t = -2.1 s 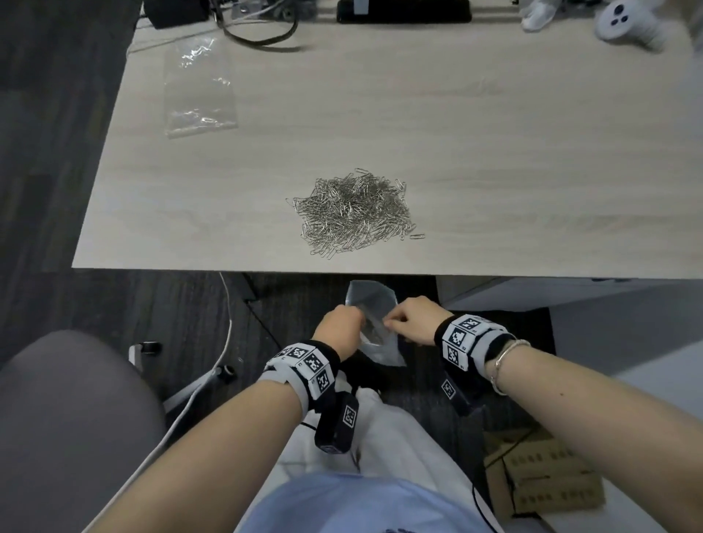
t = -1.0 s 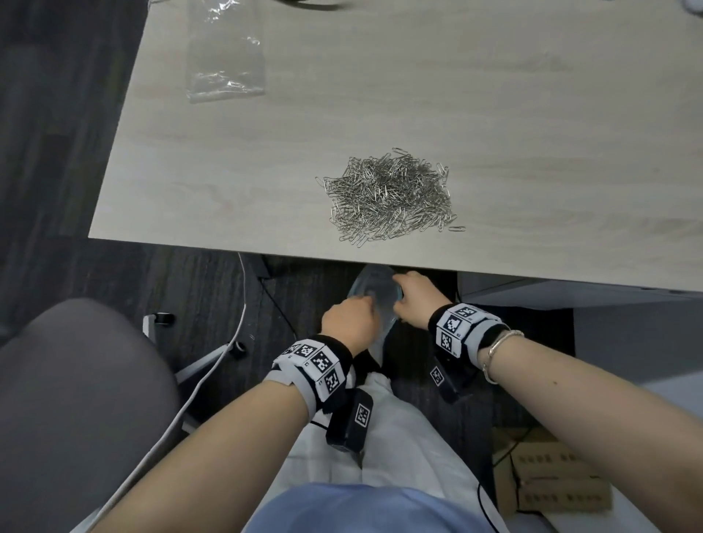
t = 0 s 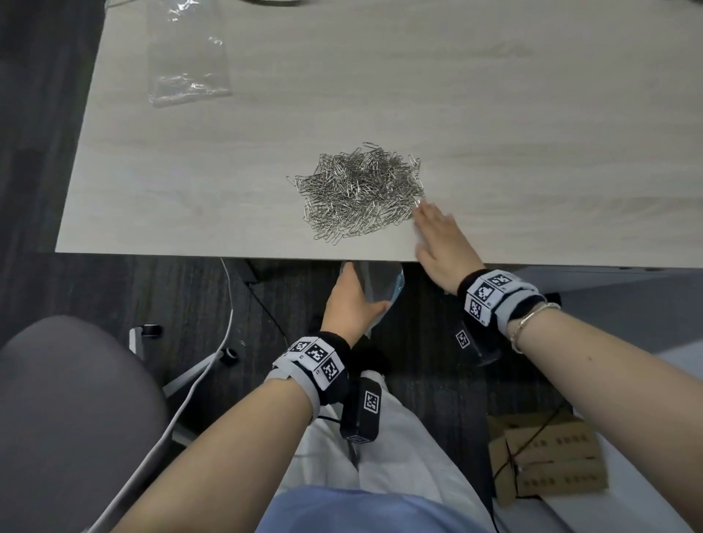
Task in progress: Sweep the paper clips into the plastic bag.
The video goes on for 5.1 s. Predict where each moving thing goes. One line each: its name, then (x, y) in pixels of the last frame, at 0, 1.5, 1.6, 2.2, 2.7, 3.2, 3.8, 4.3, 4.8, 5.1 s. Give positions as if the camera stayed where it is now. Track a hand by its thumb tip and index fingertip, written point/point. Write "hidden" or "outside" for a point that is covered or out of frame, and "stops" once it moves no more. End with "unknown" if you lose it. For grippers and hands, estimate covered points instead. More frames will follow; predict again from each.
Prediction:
clear plastic bag: (383, 286) (364, 283) (363, 283) (349, 285) (357, 284) (350, 284) (339, 283) stops
left hand: (390, 301)/(363, 263) (376, 302)/(342, 265) (374, 304)/(340, 262) (369, 295)/(334, 263) (371, 301)/(335, 263) (366, 300)/(331, 265) (361, 298)/(334, 272) (356, 299)/(325, 263) (356, 293)/(347, 279) (351, 298)/(323, 265)
right hand: (420, 244)/(416, 207) (383, 265)/(361, 232) (388, 245)/(374, 209) (358, 279)/(342, 249) (366, 262)/(363, 224) (361, 277)/(341, 247) (354, 278)/(334, 246) (362, 259)/(352, 222) (355, 289)/(330, 256) (353, 258)/(331, 223)

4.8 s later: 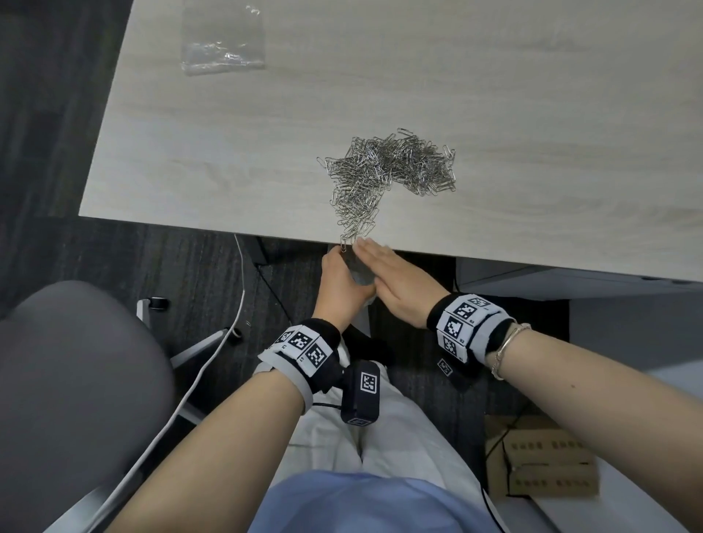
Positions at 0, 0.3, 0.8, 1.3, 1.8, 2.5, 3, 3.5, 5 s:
clear plastic bag: (361, 273) (363, 270) (354, 277) (353, 269) (355, 270) (369, 288) (384, 271) (399, 267) (387, 272)
left hand: (381, 281)/(372, 266) (374, 286)/(348, 251) (365, 279)/(354, 254) (363, 283)/(331, 247) (365, 284)/(336, 248) (347, 289)/(354, 290) (375, 301)/(376, 299) (400, 288)/(399, 281) (391, 286)/(389, 271)
right hand: (380, 277)/(357, 242) (380, 246)/(361, 208) (367, 281)/(341, 256) (368, 245)/(354, 210) (379, 269)/(352, 242) (392, 295)/(392, 296) (425, 275)/(399, 256) (440, 190)/(442, 153) (413, 280)/(382, 238)

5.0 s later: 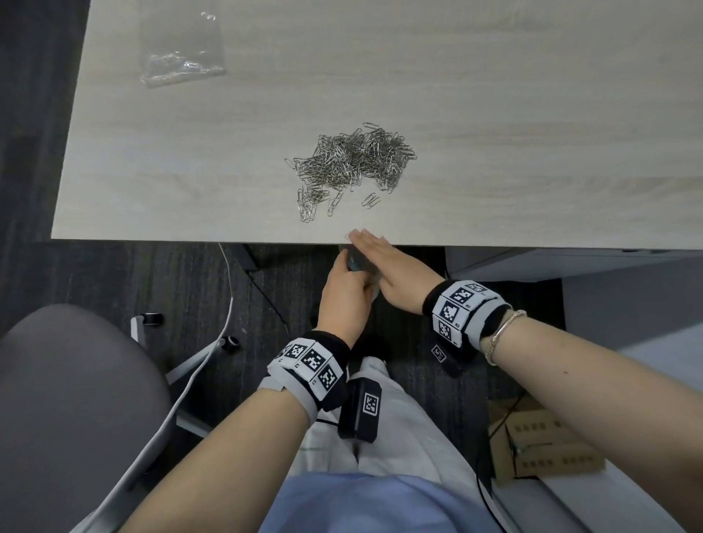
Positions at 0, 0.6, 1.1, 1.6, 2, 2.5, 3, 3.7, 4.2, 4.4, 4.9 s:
clear plastic bag: (364, 267) (370, 266) (367, 263) (360, 259) (355, 258) (343, 257) (343, 259) (326, 260) (339, 259) (331, 261) (325, 259)
left hand: (369, 281)/(367, 266) (383, 300)/(376, 299) (375, 289)/(367, 291) (365, 278)/(365, 276) (364, 275)/(368, 272) (356, 276)/(359, 272) (348, 278)/(350, 275) (341, 282)/(342, 280) (345, 283)/(342, 282) (342, 282)/(339, 281) (334, 281)/(332, 279)
right hand: (389, 273)/(355, 234) (392, 292)/(382, 294) (401, 236)/(380, 227) (380, 221)/(371, 189) (371, 255)/(346, 233) (353, 247)/(335, 216) (367, 229)/(347, 197) (327, 239)/(299, 226) (361, 242)/(338, 214) (356, 265)/(326, 240) (327, 231)/(303, 207)

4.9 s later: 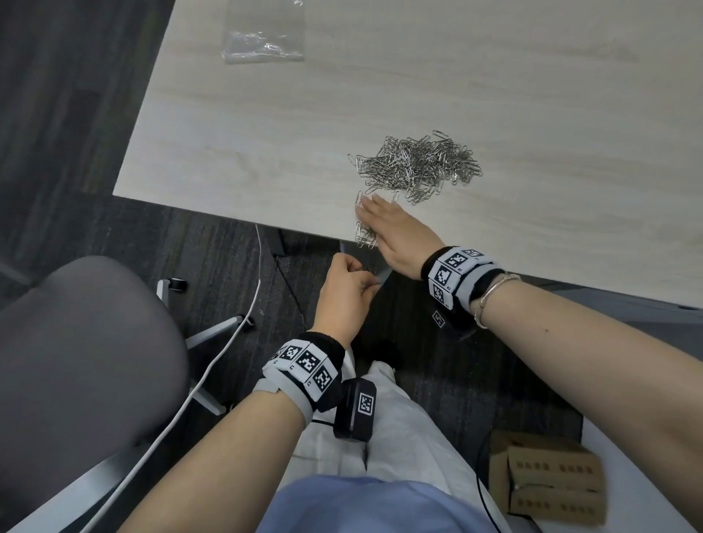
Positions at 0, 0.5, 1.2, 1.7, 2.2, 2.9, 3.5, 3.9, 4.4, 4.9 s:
clear plastic bag: (371, 262) (368, 259) (370, 257) (374, 261) (373, 263) (370, 262) (356, 261) (352, 259) (352, 260) (361, 259)
left hand: (377, 285)/(375, 283) (371, 281)/(369, 278) (374, 280)/(372, 277) (376, 284)/(374, 282) (375, 285)/(373, 282) (372, 287)/(370, 284) (363, 291)/(361, 288) (356, 287)/(355, 284) (358, 288)/(357, 284) (361, 287)/(361, 285)
right hand: (379, 234)/(360, 206) (390, 227)/(367, 196) (385, 237)/(373, 205) (394, 258)/(384, 222) (399, 244)/(391, 209) (390, 233)/(377, 200) (372, 248)/(356, 214) (353, 221)/(342, 194) (370, 248)/(344, 226) (370, 203)/(360, 171)

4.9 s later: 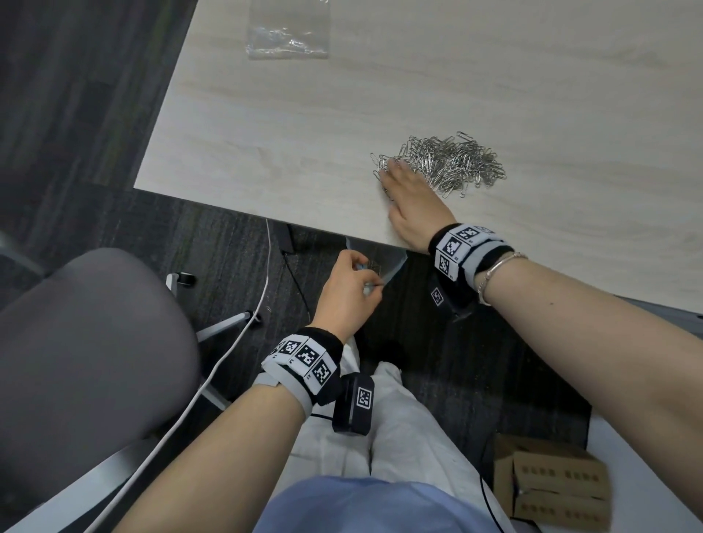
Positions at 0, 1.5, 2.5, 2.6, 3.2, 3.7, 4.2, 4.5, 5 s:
clear plastic bag: (381, 259) (378, 259) (387, 264) (394, 269) (413, 265) (414, 268) (401, 262) (403, 262) (408, 265)
pile of silver paper clips: (447, 164) (450, 167) (453, 165) (453, 165) (453, 165) (437, 164) (397, 189) (413, 194) (404, 195)
left hand: (381, 288)/(381, 286) (380, 287)/(378, 283) (386, 290)/(382, 290) (392, 296)/(388, 297) (399, 294)/(408, 296) (406, 287)/(408, 294) (394, 276)/(394, 281) (395, 280)/(399, 282) (404, 283)/(411, 285)
right hand: (392, 203)/(383, 171) (388, 231)/(378, 203) (409, 292)/(397, 280) (412, 287)/(409, 287) (450, 255)/(442, 253) (452, 149)/(469, 123) (395, 187)/(388, 165) (453, 165)/(455, 137) (424, 212)/(429, 182)

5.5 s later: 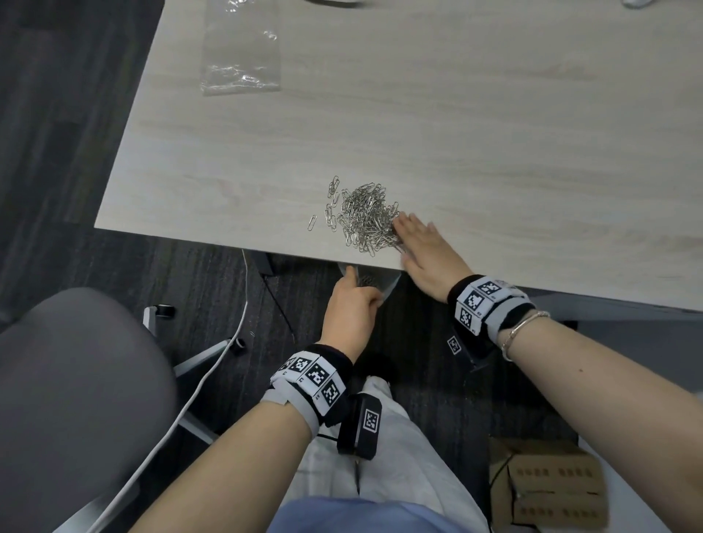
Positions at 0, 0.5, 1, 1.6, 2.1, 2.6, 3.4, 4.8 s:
clear plastic bag: (377, 279) (378, 281) (369, 281) (365, 279) (350, 281) (346, 279) (346, 277) (318, 274)
pile of silver paper clips: (365, 217) (367, 221) (362, 218) (362, 218) (360, 212) (359, 209) stops
left hand: (377, 299)/(381, 297) (384, 300)/(387, 298) (373, 301)/(378, 297) (370, 298)/(374, 295) (366, 298)/(369, 296) (357, 297)/(361, 292) (354, 299)/(358, 295) (334, 298)/(335, 301)
right hand: (405, 251)/(397, 217) (410, 283)/(401, 239) (396, 264)/(379, 225) (399, 274)/(372, 239) (379, 292)/(348, 262) (361, 259)/(341, 225) (365, 250)/(356, 217) (331, 276)/(308, 252)

